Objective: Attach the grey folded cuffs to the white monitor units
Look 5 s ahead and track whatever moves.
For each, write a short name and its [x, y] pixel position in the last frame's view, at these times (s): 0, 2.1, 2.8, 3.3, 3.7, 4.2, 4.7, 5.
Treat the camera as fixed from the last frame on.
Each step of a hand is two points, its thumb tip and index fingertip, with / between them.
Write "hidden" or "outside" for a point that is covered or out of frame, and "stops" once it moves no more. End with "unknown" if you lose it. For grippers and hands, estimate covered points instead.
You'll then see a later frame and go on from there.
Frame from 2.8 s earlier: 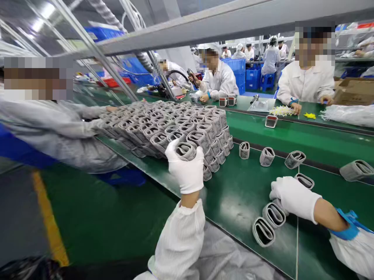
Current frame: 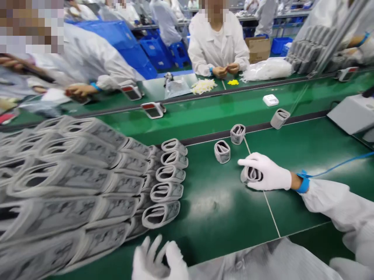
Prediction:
grey folded cuff: [252, 174] [279, 157] [273, 146] [275, 149] [259, 161] [235, 163] [234, 162] [241, 163]
white monitor unit: [271, 100] hidden hidden [264, 139] [240, 176] [226, 188] [224, 184] [229, 184]
right hand: [249, 181]/[238, 162] [273, 166]/[277, 142] [268, 155]/[276, 131] [265, 155]/[271, 132] [264, 156]/[259, 138] [235, 165]/[235, 148] [238, 174]/[235, 147] [238, 177]/[236, 157]

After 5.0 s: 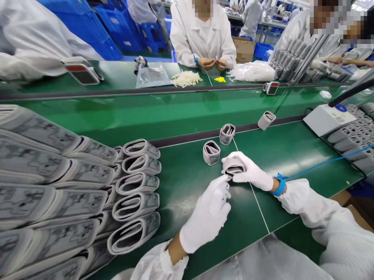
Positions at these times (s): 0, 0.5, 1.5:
grey folded cuff: [234, 166] [234, 163] [223, 189]
white monitor unit: [221, 189] [211, 187] [209, 188]
left hand: [229, 200]/[227, 177] [212, 183]/[210, 170] [219, 209]/[212, 182]
right hand: [231, 181]/[227, 160] [237, 171]/[226, 151] [214, 209]/[218, 167]

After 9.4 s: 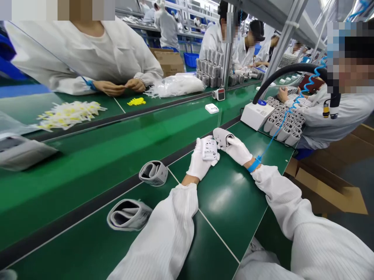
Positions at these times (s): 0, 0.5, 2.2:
grey folded cuff: [223, 138] [220, 147] [217, 148]
white monitor unit: [209, 149] [210, 157] [205, 152]
left hand: [201, 137]/[212, 136] [211, 141]/[209, 134] [197, 138]/[211, 152]
right hand: [227, 138]/[223, 131] [216, 156]/[213, 136] [212, 161]/[214, 134]

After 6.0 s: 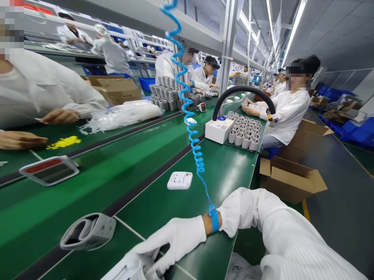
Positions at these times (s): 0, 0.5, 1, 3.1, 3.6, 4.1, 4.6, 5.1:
grey folded cuff: [89, 232] [89, 232] [89, 232] [89, 232] [89, 232] [89, 232] [89, 232] [131, 212]
white monitor unit: [190, 121] [190, 121] [190, 121] hidden hidden hidden [154, 268] outside

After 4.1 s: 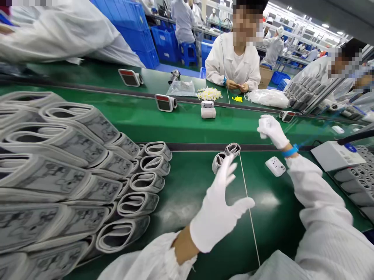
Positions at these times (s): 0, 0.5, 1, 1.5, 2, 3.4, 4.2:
grey folded cuff: [233, 149] [233, 149] [251, 157] [235, 185] [249, 182] [236, 198] [236, 206]
white monitor unit: hidden [236, 188] [228, 189] [219, 194] [213, 189] [223, 198] [222, 203]
left hand: [249, 193]/[230, 154] [243, 199]/[242, 185] [234, 196]/[231, 174] [235, 195]/[234, 178] [233, 214]/[223, 173] [207, 189]/[232, 188] [234, 218]/[225, 183]

